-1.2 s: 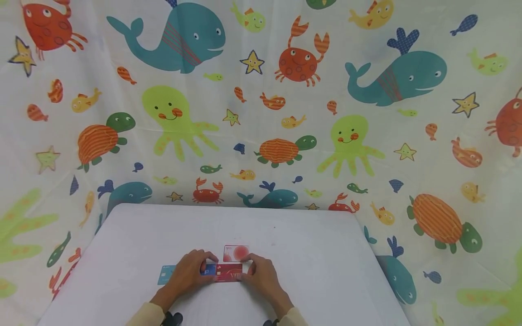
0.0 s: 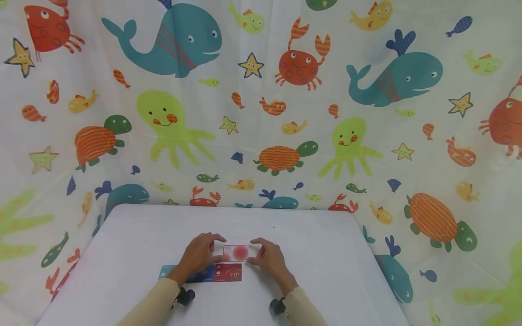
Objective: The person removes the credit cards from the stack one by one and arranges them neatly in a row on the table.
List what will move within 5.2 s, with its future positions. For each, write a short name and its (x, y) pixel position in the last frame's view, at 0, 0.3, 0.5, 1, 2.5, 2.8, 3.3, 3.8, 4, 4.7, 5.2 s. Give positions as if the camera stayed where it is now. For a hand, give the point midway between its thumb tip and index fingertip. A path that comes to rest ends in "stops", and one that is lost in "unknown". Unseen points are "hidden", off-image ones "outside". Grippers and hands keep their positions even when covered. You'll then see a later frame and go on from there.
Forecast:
white card with pink circle: (236, 254) (236, 254) (233, 258) (240, 270) (241, 266) (240, 264) (243, 262) (250, 265) (253, 268) (258, 274) (258, 279)
left hand: (220, 252) (222, 251) (220, 253) (222, 266) (224, 266) (224, 265) (227, 264) (234, 267) (236, 269) (243, 274) (242, 280)
right hand: (244, 252) (244, 252) (242, 254) (242, 267) (241, 266) (241, 266) (244, 264) (252, 267) (255, 269) (261, 276) (261, 281)

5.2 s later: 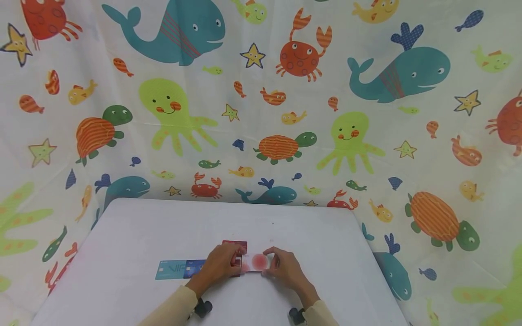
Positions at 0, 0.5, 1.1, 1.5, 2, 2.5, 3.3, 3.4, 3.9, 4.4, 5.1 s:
left hand: (241, 264) (240, 265) (239, 267) (238, 268) (238, 268) (237, 266) (225, 252) (223, 251) (219, 246) stops
right hand: (258, 265) (258, 266) (256, 267) (256, 268) (255, 269) (255, 267) (249, 249) (249, 248) (244, 246) (241, 247) (239, 249)

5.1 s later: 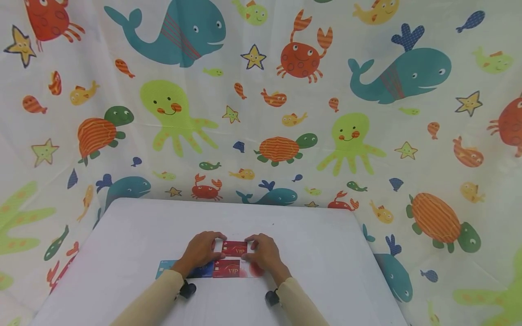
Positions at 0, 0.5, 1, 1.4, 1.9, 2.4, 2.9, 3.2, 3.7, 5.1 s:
red VIP card: (235, 248) (234, 248) (234, 248) (234, 247) (234, 247) (234, 243) (238, 241) (242, 247) (253, 254) (270, 262)
left hand: (220, 249) (220, 249) (219, 249) (220, 249) (219, 248) (220, 247) (224, 244) (229, 249) (239, 258) (255, 264)
right hand: (239, 249) (238, 249) (237, 250) (237, 249) (236, 249) (236, 246) (241, 244) (245, 249) (256, 257) (273, 264)

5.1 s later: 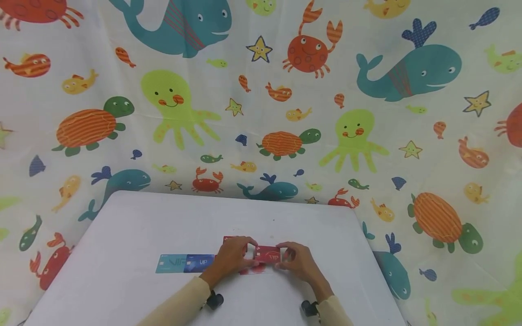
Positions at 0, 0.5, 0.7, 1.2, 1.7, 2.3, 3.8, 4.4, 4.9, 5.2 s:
red VIP card: (268, 254) (273, 257) (275, 258) (277, 260) (280, 263) (279, 262) (277, 263) (277, 263) (279, 263) (282, 264)
left hand: (254, 255) (259, 258) (260, 259) (262, 262) (264, 265) (262, 264) (242, 267) stops
right hand: (271, 256) (276, 258) (278, 259) (281, 261) (283, 263) (281, 261) (259, 265) (262, 266) (263, 264) (270, 262)

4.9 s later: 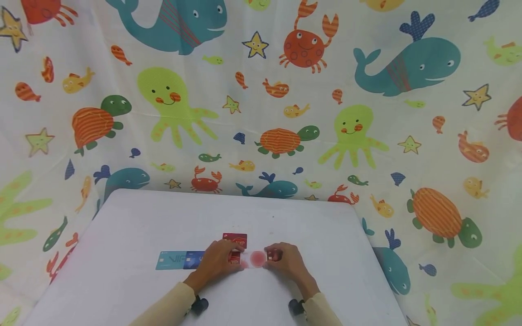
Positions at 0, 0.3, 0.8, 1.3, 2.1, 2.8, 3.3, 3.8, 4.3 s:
left hand: (239, 260) (240, 259) (239, 260) (236, 256) (222, 242) stops
right hand: (260, 257) (267, 256) (267, 258) (263, 253) (247, 242) (238, 240) stops

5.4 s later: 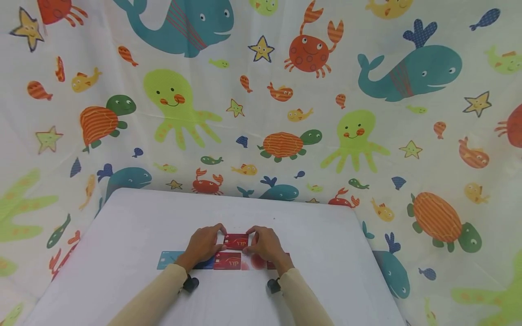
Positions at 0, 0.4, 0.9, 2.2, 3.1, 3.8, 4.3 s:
red VIP card: (237, 241) (236, 241) (237, 240) (250, 237) (269, 241) (280, 245) (287, 249)
left hand: (221, 243) (222, 243) (222, 243) (235, 238) (256, 241) (266, 246) (275, 250)
right hand: (239, 243) (239, 242) (240, 242) (255, 238) (274, 243) (285, 248) (292, 251)

